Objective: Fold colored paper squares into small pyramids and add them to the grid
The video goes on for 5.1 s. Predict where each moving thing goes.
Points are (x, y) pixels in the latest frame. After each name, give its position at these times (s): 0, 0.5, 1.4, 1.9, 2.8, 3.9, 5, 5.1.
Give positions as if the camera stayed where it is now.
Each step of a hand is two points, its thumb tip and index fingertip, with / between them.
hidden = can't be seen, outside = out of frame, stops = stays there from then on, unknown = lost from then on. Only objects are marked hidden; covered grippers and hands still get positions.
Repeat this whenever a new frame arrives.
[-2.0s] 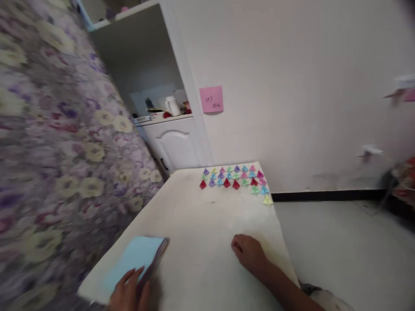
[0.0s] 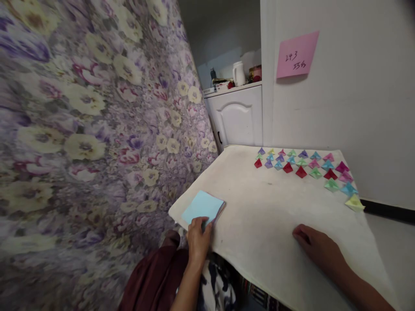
light blue paper square: (204, 207) (203, 208) (203, 208) (203, 209) (201, 206) (288, 245) (292, 254) (294, 258)
left hand: (209, 223)/(208, 220) (208, 223)/(208, 220) (209, 225)/(208, 220) (209, 226)/(207, 222) (198, 221)/(200, 220) (262, 262)/(273, 258) (275, 252)/(251, 220) (276, 255)/(262, 227)
right hand: (297, 236)/(297, 240) (298, 235)/(298, 239) (298, 235)/(298, 239) (298, 236)/(298, 239) (298, 235)/(297, 239) (306, 251)/(301, 243) (311, 248)/(309, 244) (311, 249)/(308, 233)

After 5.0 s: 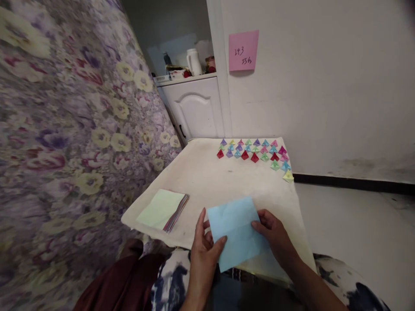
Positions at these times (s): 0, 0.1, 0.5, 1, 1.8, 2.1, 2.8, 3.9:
light blue paper square: (236, 232) (238, 234) (235, 230) (234, 227) (245, 254) (244, 243) (236, 189) (224, 185)
left hand: (224, 234)/(205, 211) (226, 236)/(215, 215) (226, 238)/(225, 228) (222, 237)/(226, 237) (242, 241)/(239, 249) (241, 233)/(235, 242) (236, 185)/(238, 186) (230, 186)/(232, 189)
right hand: (253, 222)/(253, 219) (253, 222)/(253, 210) (252, 230)/(248, 222) (253, 228)/(251, 228) (250, 236)/(248, 225) (249, 226)/(248, 213) (239, 190)/(240, 184) (243, 193)/(237, 188)

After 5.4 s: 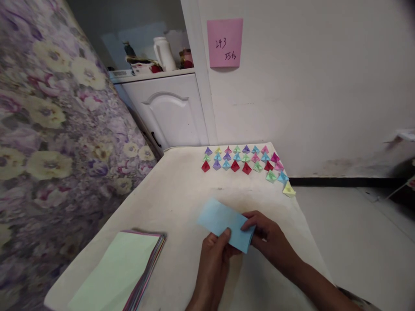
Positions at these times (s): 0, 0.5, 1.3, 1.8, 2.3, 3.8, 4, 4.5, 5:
light blue paper square: (226, 225) (224, 223) (232, 221) (232, 222) (231, 225) (243, 230) (242, 231) (244, 234) (247, 233)
left hand: (230, 228)/(236, 231) (228, 227)/(233, 230) (240, 231)/(246, 239) (240, 231)/(244, 238) (239, 234)/(240, 242) (236, 229)/(237, 242) (236, 229)/(237, 237) (241, 234)/(233, 243) (244, 234)/(241, 242)
right hand: (249, 238)/(244, 234) (248, 239)/(242, 237) (248, 228)/(255, 230) (249, 229)/(249, 214) (245, 236)/(246, 230) (249, 232)/(251, 237) (248, 234)/(251, 238) (245, 239)/(253, 243) (246, 237)/(256, 241)

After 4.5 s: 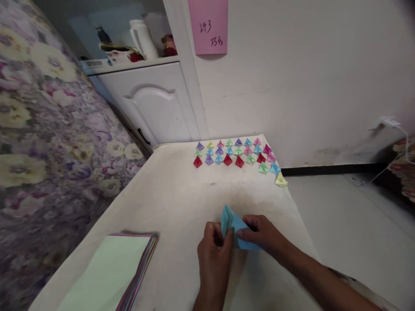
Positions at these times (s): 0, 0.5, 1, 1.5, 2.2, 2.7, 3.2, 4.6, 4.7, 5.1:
light blue paper square: (236, 229) (239, 228) (238, 227) (238, 228) (242, 229) (239, 240) (240, 229) (238, 232) (236, 231) (225, 231)
left hand: (233, 230)/(226, 238) (236, 229)/(233, 237) (238, 230)/(235, 236) (234, 230)/(235, 236) (237, 231)/(238, 232) (221, 225)/(222, 232) (248, 240)/(246, 247) (249, 238)/(247, 234) (245, 235)/(245, 232) (237, 232)/(236, 230)
right hand: (237, 233)/(246, 237) (239, 232)/(248, 234) (239, 230)/(247, 234) (240, 242)/(245, 236) (244, 233)/(248, 240) (243, 243)/(249, 247) (245, 232)/(249, 236) (248, 234)/(247, 232) (249, 232)/(244, 223) (250, 231)/(242, 224)

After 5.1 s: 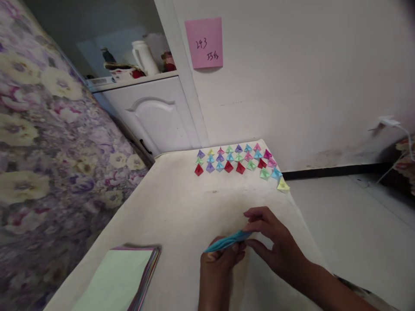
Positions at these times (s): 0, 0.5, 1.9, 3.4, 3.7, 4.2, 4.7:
light blue paper square: (228, 242) (229, 246) (233, 247) (236, 249) stops
left hand: (240, 243)/(239, 241) (239, 243)/(237, 240) (241, 247)/(237, 241) (244, 251)/(243, 247) (245, 253)/(244, 248) (246, 252)/(242, 245) (248, 253)/(244, 247)
right hand: (254, 241)/(245, 234) (256, 239)/(249, 243) (259, 240)/(247, 242) (255, 244)/(241, 244) (259, 245)/(243, 247) (258, 244)/(246, 249) (254, 244)/(249, 245)

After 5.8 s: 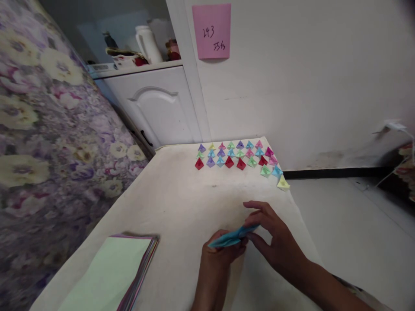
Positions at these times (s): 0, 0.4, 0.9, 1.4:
light blue paper square: (233, 238) (230, 234) (234, 229) (235, 228)
left hand: (245, 240)/(239, 240) (240, 238)/(238, 237) (234, 234)/(238, 230) (231, 231)/(234, 237)

